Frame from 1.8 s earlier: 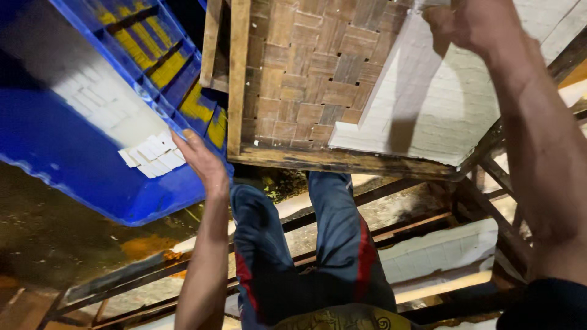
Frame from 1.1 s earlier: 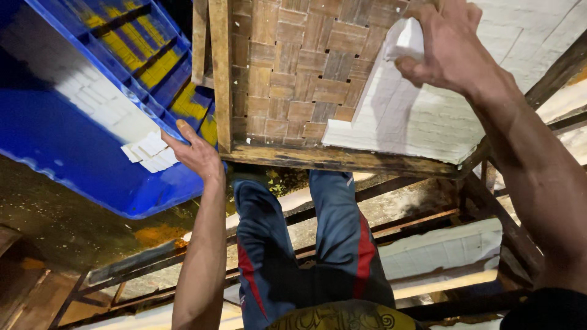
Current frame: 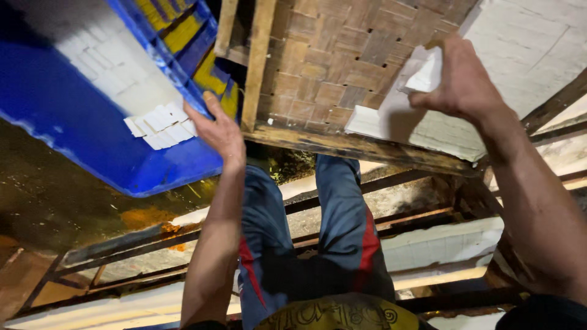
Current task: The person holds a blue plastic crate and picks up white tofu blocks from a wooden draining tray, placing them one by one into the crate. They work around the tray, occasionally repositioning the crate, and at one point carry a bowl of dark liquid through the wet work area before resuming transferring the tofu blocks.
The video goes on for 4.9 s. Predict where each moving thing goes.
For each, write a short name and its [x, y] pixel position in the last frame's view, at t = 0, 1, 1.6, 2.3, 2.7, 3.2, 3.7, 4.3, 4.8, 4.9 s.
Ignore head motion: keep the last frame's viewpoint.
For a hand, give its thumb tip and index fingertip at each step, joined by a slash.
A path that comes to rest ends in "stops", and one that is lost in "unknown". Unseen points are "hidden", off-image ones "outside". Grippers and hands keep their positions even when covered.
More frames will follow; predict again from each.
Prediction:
stack of white tofu blocks: hidden hidden hidden [400, 91] [379, 111] [357, 135] [355, 130] [277, 132] [174, 109] [178, 96]
left hand: [208, 94]/[188, 94] [205, 132]/[180, 111] [167, 96]/[148, 79] [210, 136]/[197, 122] [207, 137]/[197, 126] [208, 137]/[199, 125] [216, 135]/[206, 123] [249, 116]/[241, 106] [174, 119]/[163, 105] [167, 92]/[152, 79]

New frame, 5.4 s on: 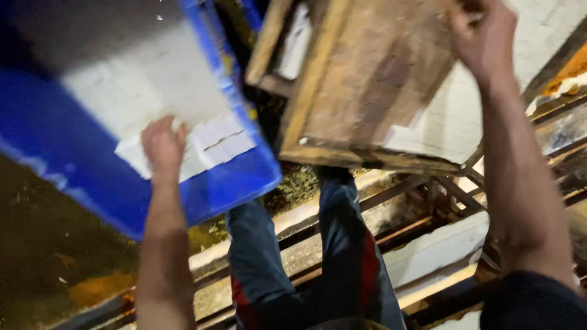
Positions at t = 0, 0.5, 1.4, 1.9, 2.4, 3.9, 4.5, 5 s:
stack of white tofu blocks: hidden hidden outside [474, 18] [431, 80] hidden hidden hidden
stack of white tofu blocks: hidden hidden hidden hidden hidden hidden [437, 63] [453, 72]
left hand: [189, 116]/[173, 102] [219, 139]/[182, 134] [214, 139]/[178, 142] [217, 137]/[183, 142] [253, 122]/[227, 113] [200, 104]/[182, 89] [206, 119]/[174, 119] [208, 120]/[179, 128]
right hand: [439, 28]/[438, 7] outside outside [467, 53]/outside [421, 93]/[399, 55] [474, 34]/[479, 12] [428, 84]/[441, 46] [447, 91]/[451, 55]

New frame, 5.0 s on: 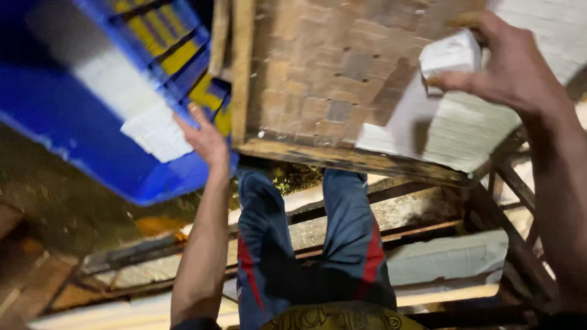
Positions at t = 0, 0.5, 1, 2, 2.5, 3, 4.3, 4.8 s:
stack of white tofu blocks: [449, 60] [181, 108] [211, 92] hidden hidden hidden hidden hidden
stack of white tofu blocks: hidden hidden hidden [462, 71] [185, 113] hidden hidden hidden
stack of white tofu blocks: hidden hidden hidden hidden hidden hidden [408, 125] [425, 138]
left hand: [193, 106]/[175, 111] [197, 91]/[173, 78] [214, 93]/[205, 71] [227, 135]/[214, 124] [270, 127]/[246, 114] [217, 115]/[200, 97] [276, 122]/[250, 105] [370, 150]/[382, 133]
right hand: [437, 86]/[452, 37] [152, 121]/[139, 99] [183, 87]/[180, 46] [461, 83]/[467, 52] [204, 111]/[192, 99] unknown

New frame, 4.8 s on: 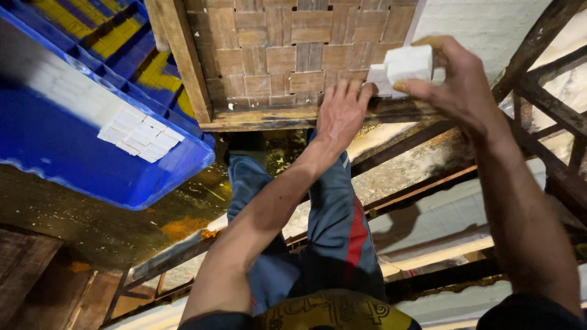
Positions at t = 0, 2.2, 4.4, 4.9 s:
stack of white tofu blocks: [409, 67] [109, 114] hidden hidden
left hand: [357, 101]/[365, 77] [145, 168]/[164, 145] [169, 94]/[128, 105] [169, 95]/[127, 105]
right hand: [398, 89]/[414, 50] [88, 116]/[83, 83] outside outside

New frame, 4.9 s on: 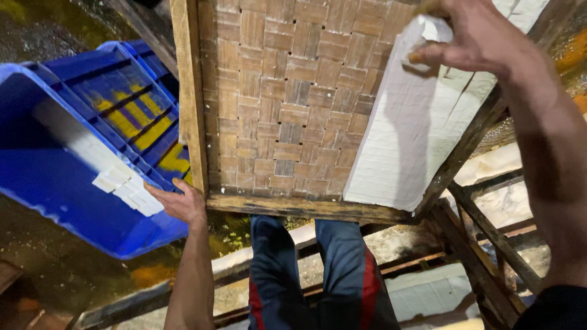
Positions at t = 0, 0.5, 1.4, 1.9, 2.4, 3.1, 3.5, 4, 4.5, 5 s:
stack of white tofu blocks: [426, 39] [407, 76] [126, 164] hidden hidden hidden hidden hidden hidden hidden
stack of white tofu blocks: hidden hidden hidden hidden hidden [380, 116] [385, 127] [370, 148] [370, 156] [138, 165]
left hand: [173, 175]/[138, 180] [179, 177]/[147, 183] [148, 196]/[145, 190] [161, 141]/[153, 130] [136, 163]/[117, 152] [154, 175]/[132, 177] [155, 174]/[133, 177] [157, 175]/[133, 178] [183, 166]/[161, 170] [199, 183]/[193, 172]
right hand: [412, 61]/[411, 8] [410, 109]/[415, 50] [111, 171]/[124, 142] [173, 163]/[167, 143] unknown

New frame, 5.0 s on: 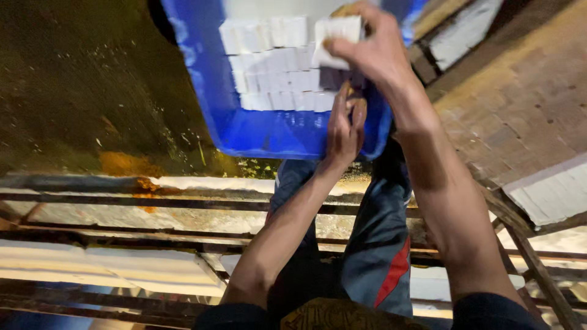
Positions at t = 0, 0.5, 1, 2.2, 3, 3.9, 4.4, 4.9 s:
left hand: [359, 101]/[349, 84] [327, 15]/outside [339, 29]/[339, 10] [331, 56]/[296, 40] [359, 95]/[347, 68] [342, 22]/outside [317, 66]/[281, 60] [316, 65]/[277, 64]
right hand: [333, 45]/[340, 21] [333, 35]/outside outside [495, 200]/[511, 175] unknown

